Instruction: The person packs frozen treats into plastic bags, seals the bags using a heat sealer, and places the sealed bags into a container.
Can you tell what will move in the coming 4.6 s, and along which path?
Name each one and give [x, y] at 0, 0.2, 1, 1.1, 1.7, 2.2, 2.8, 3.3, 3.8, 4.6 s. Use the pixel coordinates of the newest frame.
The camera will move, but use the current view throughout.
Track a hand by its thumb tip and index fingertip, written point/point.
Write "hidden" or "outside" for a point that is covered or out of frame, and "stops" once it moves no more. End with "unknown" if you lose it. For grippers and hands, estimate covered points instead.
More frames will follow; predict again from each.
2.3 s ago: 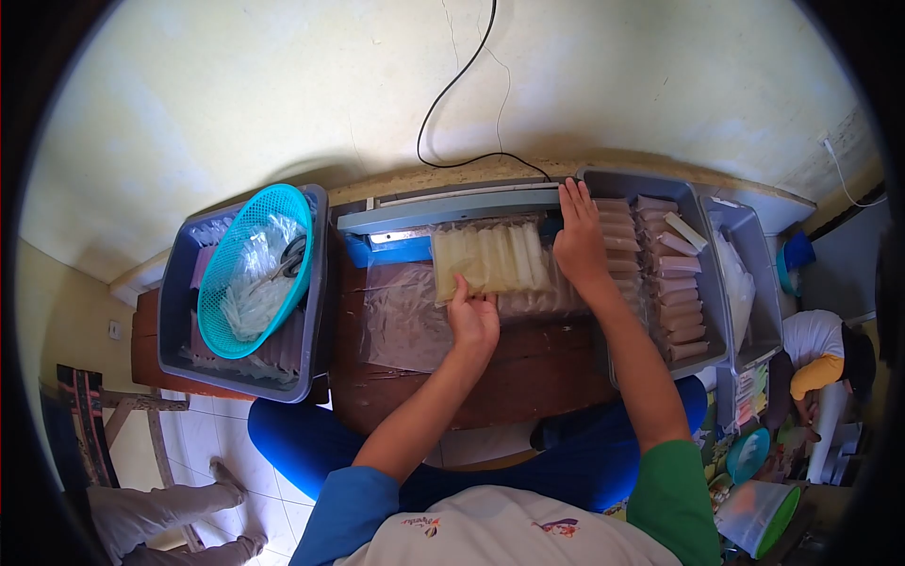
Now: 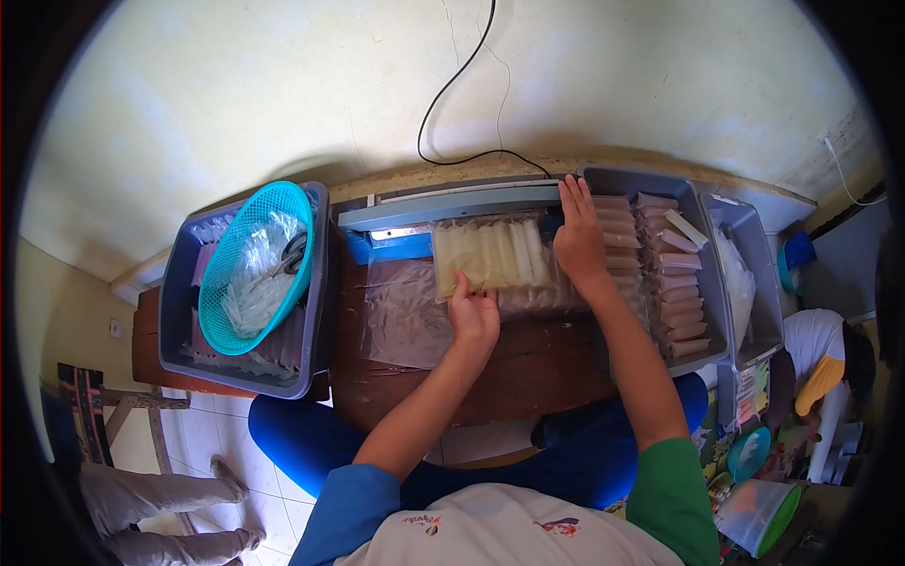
clear bag of yellow ice pops: [491, 256] [491, 256] [490, 257] [489, 256] [491, 255] [491, 255] [490, 252] [505, 290] [505, 336] [510, 353]
left hand: [453, 268]/[462, 257] [453, 269]/[462, 258] [453, 268]/[463, 258] [454, 269]/[462, 258] [453, 267]/[463, 257] [453, 267]/[464, 256] [448, 268]/[461, 254] [454, 310]/[450, 280] [470, 350]/[469, 322] [463, 332]/[468, 329]

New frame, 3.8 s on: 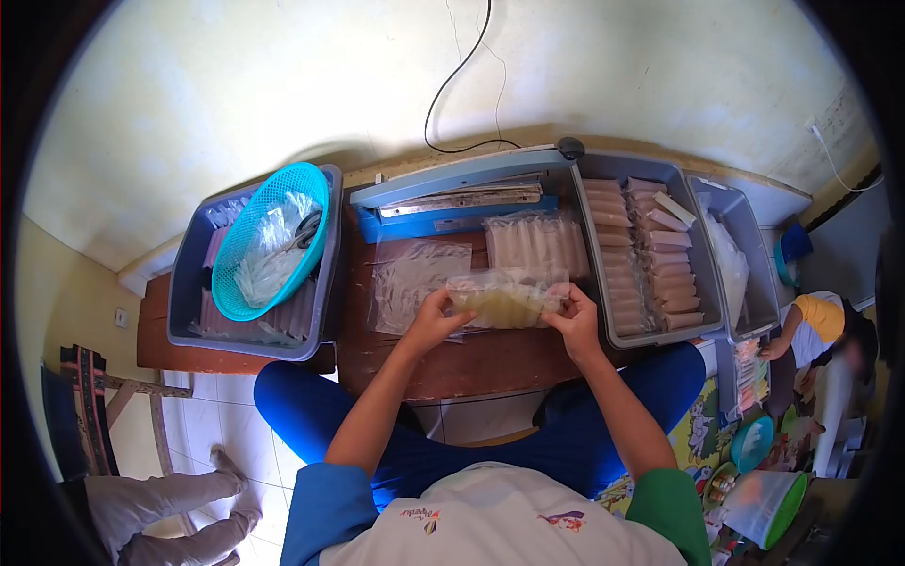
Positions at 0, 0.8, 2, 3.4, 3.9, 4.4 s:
clear bag of yellow ice pops: [505, 301] [509, 313] [651, 269] [622, 291] stops
left hand: [472, 316]/[471, 290] [465, 294]/[470, 291] [663, 204]/[662, 213] [633, 264]/[654, 246] [630, 248]/[631, 243] [614, 254]/[625, 247]
right hand: [543, 316]/[547, 294] [565, 310]/[567, 311] [704, 276]/[698, 276] [663, 308]/[659, 294] [658, 288]/[661, 280] [640, 311]/[640, 301]

